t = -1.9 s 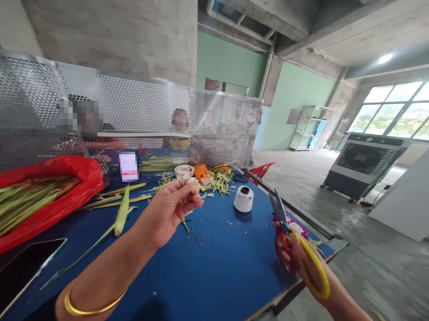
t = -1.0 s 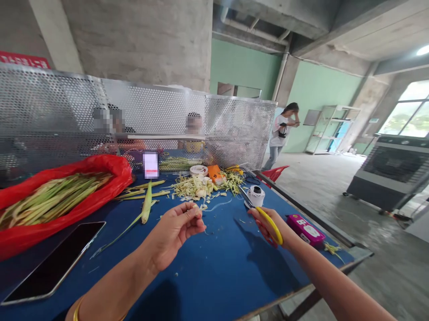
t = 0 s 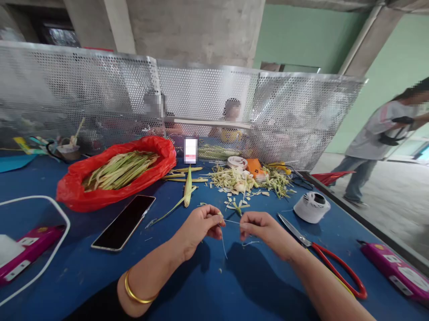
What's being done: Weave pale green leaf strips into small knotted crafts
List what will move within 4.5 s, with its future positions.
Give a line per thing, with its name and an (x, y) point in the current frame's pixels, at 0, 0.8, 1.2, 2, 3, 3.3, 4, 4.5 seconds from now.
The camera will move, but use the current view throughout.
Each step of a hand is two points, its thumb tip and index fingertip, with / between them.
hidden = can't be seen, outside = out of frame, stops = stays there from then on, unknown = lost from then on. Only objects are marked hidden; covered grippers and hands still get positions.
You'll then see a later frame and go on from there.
winged woven leaf craft: (237, 209) (239, 210) (245, 202) (231, 213) (238, 224) (238, 224) (227, 209) (230, 213)
thin white string: (232, 222) (233, 235) (228, 233) (227, 243) (212, 207) (212, 208) (226, 236) (226, 239)
small leaf knot: (221, 217) (215, 213) (220, 217) (232, 224) (236, 235) (235, 233) (228, 218) (232, 224)
left hand: (226, 215)/(221, 218) (218, 213)/(217, 215) (226, 215)/(222, 220) (234, 226)/(235, 228) (240, 237)/(240, 239) (241, 237)/(238, 239) (229, 219)/(230, 222) (237, 221)/(234, 228)
right hand: (239, 226)/(243, 235) (243, 211)/(248, 218) (244, 203)/(244, 208) (253, 209)/(248, 202) (282, 232)/(244, 206) (257, 204)/(245, 205) (241, 222)/(239, 224) (232, 228)/(232, 226)

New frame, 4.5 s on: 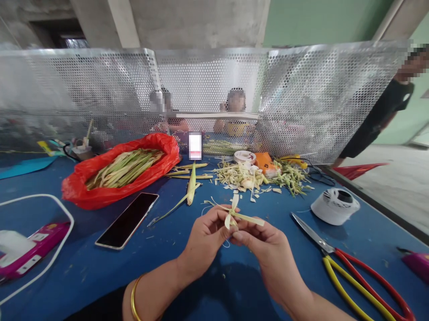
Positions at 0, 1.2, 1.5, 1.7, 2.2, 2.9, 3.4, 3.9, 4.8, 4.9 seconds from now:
winged woven leaf craft: (233, 213) (217, 202) (227, 215) (230, 216) (236, 224) (240, 227) (241, 229) (237, 226) (234, 223) (234, 222)
thin white string: (226, 244) (224, 244) (222, 249) (223, 247) (225, 246) (219, 255) (219, 256) (223, 250) (221, 253) (220, 254)
small leaf knot: (233, 226) (247, 212) (254, 208) (253, 209) (245, 217) (244, 218) (245, 217) (241, 221) (235, 219) (234, 218)
left hand: (239, 224)/(236, 231) (225, 209)/(216, 211) (235, 221)/(229, 213) (234, 222)/(235, 215) (243, 228)/(237, 225) (239, 225)/(247, 230) (242, 231)/(244, 236) (240, 225)/(241, 228) (237, 221)/(236, 228) (237, 221)/(237, 227)
right hand: (233, 232)/(234, 228) (249, 213)/(251, 220) (256, 209)/(260, 217) (254, 210)/(256, 219) (248, 217)/(248, 223) (249, 218)/(250, 226) (250, 216)/(251, 224) (247, 221)/(247, 227) (243, 232)/(233, 225) (239, 234)/(234, 225)

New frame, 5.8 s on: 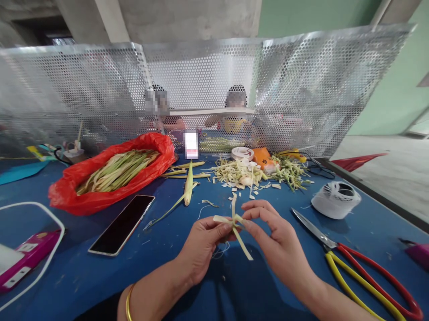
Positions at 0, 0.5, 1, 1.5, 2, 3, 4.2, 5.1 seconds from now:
thin white string: (221, 251) (221, 251) (221, 252) (219, 255) (218, 255) (217, 257) (218, 260) (232, 252)
small leaf knot: (239, 219) (238, 227) (238, 229) (231, 222) (234, 225) (236, 228) (237, 231) hidden
left hand: (235, 224)/(236, 224) (239, 229)/(238, 228) (240, 231)/(240, 230) (235, 223)/(234, 226) (237, 226)/(239, 231) (239, 230)/(238, 239) stops
right hand: (246, 219)/(244, 227) (240, 227)/(245, 235) (241, 227)/(247, 232) (238, 231)/(231, 225) (240, 225)/(238, 234) (239, 223)/(242, 235) (244, 223)/(245, 235) (237, 222)/(249, 248)

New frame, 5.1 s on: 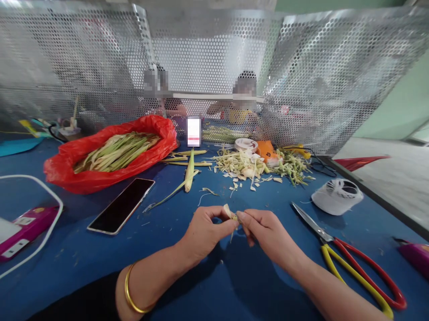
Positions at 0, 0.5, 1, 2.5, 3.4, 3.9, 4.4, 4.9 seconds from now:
winged woven leaf craft: (233, 217) (228, 212) (219, 202) (214, 197) (219, 202) (219, 203) (224, 213) (229, 216)
thin white string: (231, 238) (215, 239) (208, 239) (236, 189) (229, 209) (225, 208) hidden hidden
left hand: (239, 220)/(238, 227) (233, 210)/(231, 216) (222, 199)/(220, 206) (217, 195)/(218, 197) (221, 200)/(225, 204) (224, 200)/(224, 205) (234, 213)/(230, 219) (235, 217)/(237, 220)
right hand: (238, 211)/(248, 236) (245, 208)/(240, 200) (207, 232)/(208, 237) (254, 182)/(261, 188) (225, 211)/(220, 209) (233, 209)/(228, 212) (236, 205)/(231, 214) (229, 207)/(236, 215)

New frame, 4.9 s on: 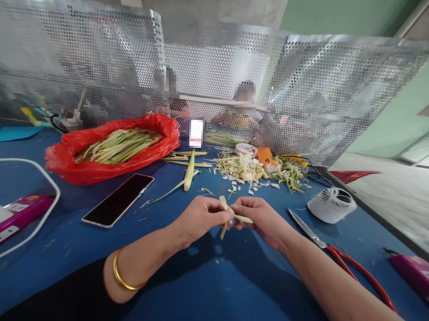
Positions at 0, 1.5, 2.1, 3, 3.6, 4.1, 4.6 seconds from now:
winged woven leaf craft: (228, 215) (232, 214) (220, 200) (218, 203) (233, 220) (225, 201) (219, 199)
thin white string: hidden (238, 241) (235, 245) (229, 235) (245, 230) (240, 207) (223, 210)
left hand: (234, 216)/(236, 220) (233, 219)/(238, 212) (225, 198)/(224, 201) (227, 204)/(223, 206) (234, 227)/(231, 224) (228, 204)/(228, 204) (224, 200)/(223, 200)
right hand: (228, 206)/(235, 215) (234, 204)/(233, 213) (225, 212)/(231, 223) (231, 214)/(228, 224) (234, 202)/(231, 207) (232, 213)/(234, 219) (228, 219)/(227, 231)

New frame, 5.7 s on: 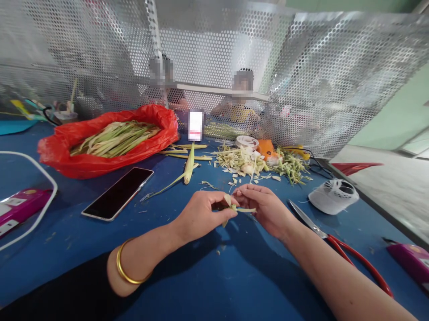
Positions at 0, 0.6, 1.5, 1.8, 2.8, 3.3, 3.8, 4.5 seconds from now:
winged woven leaf craft: (233, 208) (223, 193) (223, 198) (227, 205) (224, 201) (227, 208) (227, 226) (215, 232)
thin white string: (234, 190) (236, 221) (229, 192) (237, 206) (234, 209) (235, 201) (236, 194) hidden
left hand: (235, 213)/(236, 210) (228, 193)/(227, 194) (231, 197)/(228, 197) (236, 211)/(230, 208) (230, 201)/(229, 207) (232, 200)/(234, 205) (236, 232)/(230, 230) (207, 239)/(212, 243)
right hand: (238, 191)/(239, 195) (227, 205)/(227, 208) (233, 216)/(239, 232) (249, 193)/(251, 211) (237, 202)/(244, 221) (232, 195)/(233, 205) (223, 207)/(232, 217) (212, 217)/(221, 225)

